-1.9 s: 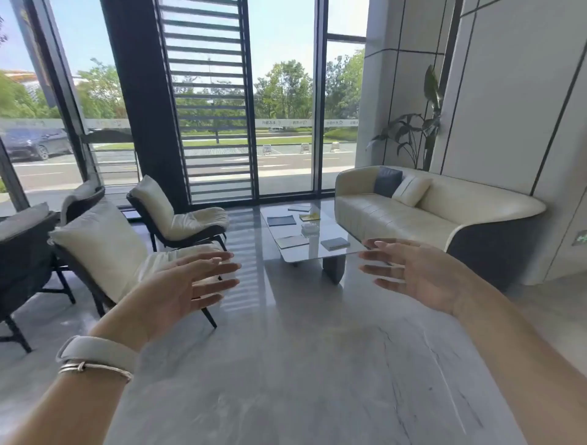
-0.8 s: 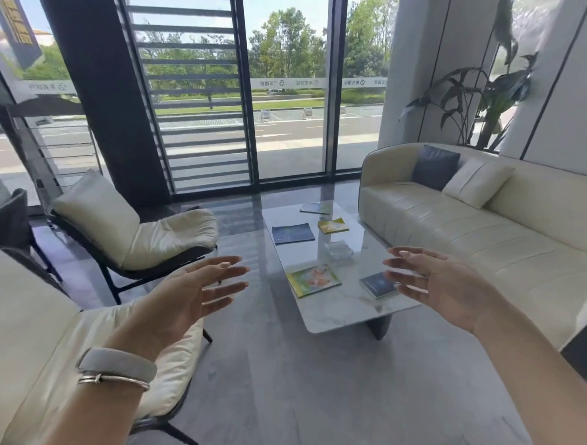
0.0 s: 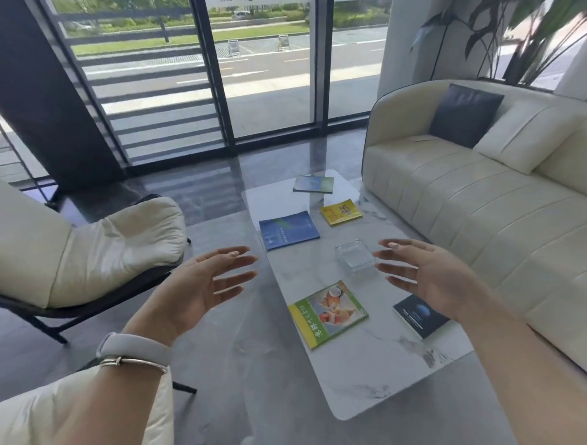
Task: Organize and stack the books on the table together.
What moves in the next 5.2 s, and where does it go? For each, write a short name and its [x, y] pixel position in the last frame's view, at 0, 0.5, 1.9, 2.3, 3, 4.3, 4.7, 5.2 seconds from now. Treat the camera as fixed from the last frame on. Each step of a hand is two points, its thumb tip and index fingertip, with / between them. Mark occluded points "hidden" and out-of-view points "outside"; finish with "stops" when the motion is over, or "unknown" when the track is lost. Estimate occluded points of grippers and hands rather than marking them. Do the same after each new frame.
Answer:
green magazine with orange figures: [328, 314] [328, 314] [325, 316] [318, 309] [283, 233] [294, 261] [303, 265] [303, 265]
large blue brochure: [289, 229] [289, 229] [289, 229] [289, 229] [289, 229] [297, 250] [303, 251] [303, 251]
left hand: [235, 254]/[251, 248] [247, 176]/[257, 178] [322, 291]/[325, 290] [319, 280]/[322, 284] [285, 213]/[290, 214] [295, 236]/[299, 232] [305, 196]/[308, 195] [311, 178]/[313, 176]
right hand: [389, 246]/[377, 242] [337, 203]/[333, 201] [344, 323]/[347, 331] [339, 308]/[337, 309] [297, 233]/[294, 234] [309, 255]/[315, 263] [316, 212]/[319, 213] [311, 188]/[312, 192]

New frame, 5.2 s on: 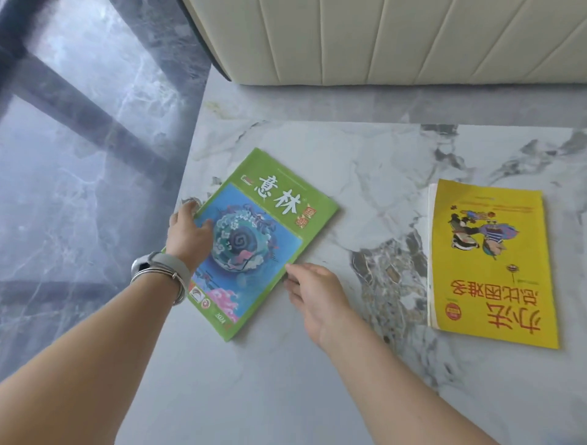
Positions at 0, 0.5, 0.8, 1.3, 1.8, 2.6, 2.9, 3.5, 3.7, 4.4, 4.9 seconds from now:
green magazine with blue swirl: [248, 240] [284, 255] [462, 336] outside outside outside stops
yellow cartoon book: [492, 261] [492, 261] [492, 261] [492, 261] [492, 261] [508, 265] outside outside outside outside outside
left hand: [209, 219]/[197, 203] [245, 218]/[245, 238] [399, 305]/[415, 327] outside outside [455, 279]/[435, 275] outside outside outside outside outside
right hand: [279, 267]/[285, 266] [334, 257]/[331, 271] [569, 337]/[549, 342] outside outside [556, 301]/[545, 298] outside outside outside outside outside

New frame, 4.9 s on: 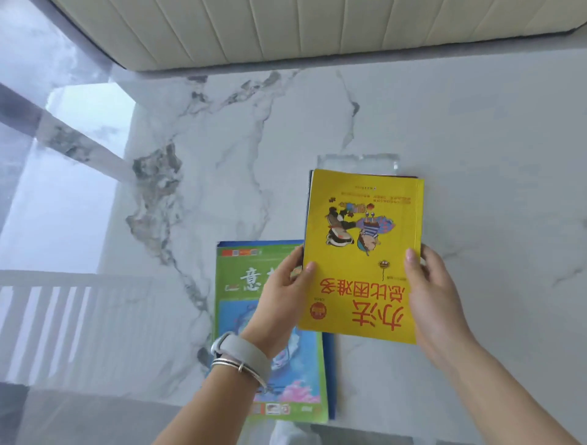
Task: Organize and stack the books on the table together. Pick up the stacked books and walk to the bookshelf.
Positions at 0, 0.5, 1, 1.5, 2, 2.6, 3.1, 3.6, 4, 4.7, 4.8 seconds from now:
green magazine with orange figures: [269, 323] [269, 323] [271, 325] [245, 344] hidden hidden hidden hidden hidden hidden hidden
large blue brochure: [273, 324] [273, 324] [277, 324] [253, 340] hidden hidden hidden hidden hidden hidden hidden
green magazine with blue swirl: [270, 335] [270, 335] [271, 335] [245, 355] hidden hidden hidden hidden hidden hidden hidden
yellow cartoon book: [363, 254] [253, 334] [256, 334] [225, 354] hidden hidden hidden hidden hidden hidden hidden
black book with blue emblem: [360, 253] [276, 325] [275, 326] [257, 332] outside hidden hidden hidden hidden hidden hidden
left hand: [312, 264]/[318, 246] [220, 340]/[226, 321] [235, 324]/[215, 315] [200, 343]/[197, 344] unknown
right hand: [408, 246]/[396, 242] [293, 321]/[301, 310] [296, 329]/[339, 320] [261, 323]/[316, 296] unknown

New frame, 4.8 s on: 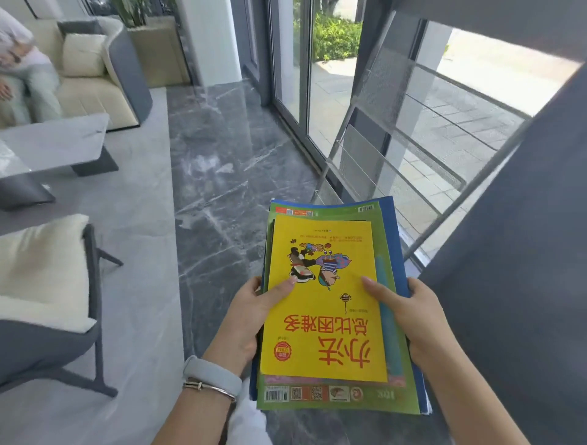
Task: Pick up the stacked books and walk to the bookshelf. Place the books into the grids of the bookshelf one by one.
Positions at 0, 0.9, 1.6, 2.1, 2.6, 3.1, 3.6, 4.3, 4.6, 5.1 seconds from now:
green magazine with orange figures: [332, 301] [305, 128] [331, 89] [333, 74] [334, 48] [327, 19] [328, 20] [330, 27] [341, 33] [348, 49]
large blue brochure: [337, 299] [307, 128] [333, 89] [334, 74] [336, 47] [328, 16] [330, 16] [332, 24] [343, 31] [350, 46]
green magazine with blue swirl: [333, 310] [303, 131] [329, 91] [330, 76] [333, 51] [325, 23] [325, 24] [328, 31] [338, 37] [345, 52]
yellow cartoon book: [324, 295] [303, 123] [333, 82] [332, 70] [369, 47] [388, 16] [382, 59] [382, 78] stops
black book with blue emblem: [321, 295] [305, 131] [333, 92] [334, 84] [332, 56] [325, 28] [326, 29] [328, 37] [338, 43] [346, 57]
left hand: [295, 283]/[287, 279] [289, 108]/[294, 124] [327, 71]/[334, 86] [331, 61]/[336, 82] [325, 41]/[331, 45] [319, 14]/[323, 17] [319, 15]/[322, 16] [320, 21]/[325, 24] [332, 29]/[338, 31] [342, 40]/[350, 48]
right hand: [363, 279]/[375, 278] [322, 120]/[333, 126] [348, 81]/[362, 82] [340, 61]/[350, 74] [386, 39]/[396, 42] [403, 14]/[408, 11] [393, 59]/[397, 63] [391, 62]/[396, 66] [353, 26]/[362, 31] [358, 34]/[365, 45]

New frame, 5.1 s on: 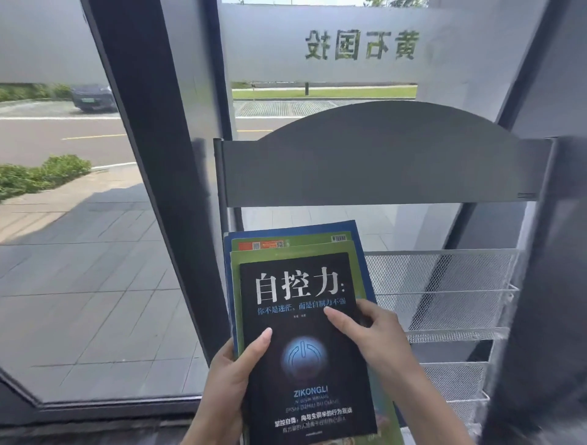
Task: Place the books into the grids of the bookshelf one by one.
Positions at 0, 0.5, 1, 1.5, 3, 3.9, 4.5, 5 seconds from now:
green magazine with orange figures: [306, 341] [285, 300] [270, 313] [284, 305] [483, 318] [385, 299] [389, 309] [405, 320]
large blue brochure: [305, 333] [280, 286] [259, 299] [274, 292] [463, 306] [354, 275] [360, 286] [373, 295]
green magazine with blue swirl: [310, 353] [272, 313] [243, 337] [257, 331] [471, 327] [443, 228] [426, 251] [448, 270]
black book with blue emblem: [305, 353] [376, 252] [342, 240] [344, 281] [355, 290] stops
left hand: [281, 340]/[281, 326] [269, 301]/[256, 301] [252, 315]/[236, 309] [285, 309]/[246, 305] [434, 300]/[425, 303] [344, 298]/[351, 294] [366, 306]/[343, 308] [370, 318]/[364, 317]
right hand: [320, 310]/[324, 305] [415, 227]/[408, 226] [375, 218]/[372, 216] [373, 267]/[378, 272] [527, 287]/[512, 284] [485, 204]/[499, 198] [469, 222]/[465, 220] [499, 251]/[494, 264]

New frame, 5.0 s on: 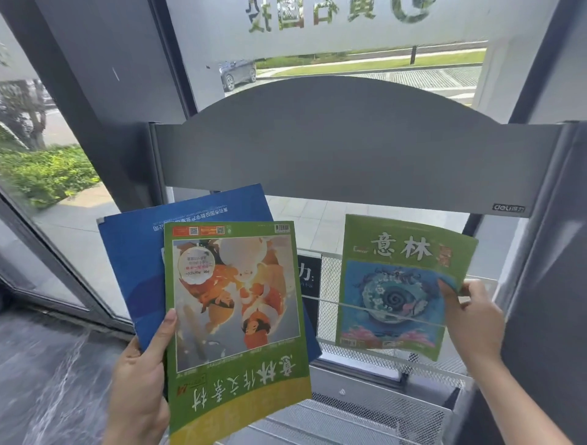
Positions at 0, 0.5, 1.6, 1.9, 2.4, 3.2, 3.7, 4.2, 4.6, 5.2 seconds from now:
green magazine with orange figures: [238, 326] [240, 330] [256, 335] [241, 343] [229, 333] [230, 349] [259, 367] [226, 354] stops
large blue brochure: [206, 292] [206, 298] [220, 311] [185, 321] [77, 349] [101, 371] [127, 374] [243, 369] [335, 356] [332, 389]
green magazine with blue swirl: [401, 289] [414, 303] [400, 300] stops
left hand: [177, 312]/[182, 310] [176, 321]/[179, 317] [180, 329]/[188, 325] [131, 337]/[154, 333] [45, 357]/[72, 347] [73, 385]/[87, 379] [95, 392]/[111, 385] [197, 383]/[216, 374] [298, 357]/[293, 366] [302, 388]/[300, 383]
right hand: [444, 279]/[450, 295] [456, 287]/[456, 298] [353, 267]/[364, 252] [271, 282]/[274, 283] [230, 315]/[222, 313] [227, 341]/[220, 342] [258, 355]/[264, 352] [280, 390]/[272, 381] [368, 380]/[364, 379] [362, 405]/[357, 396]

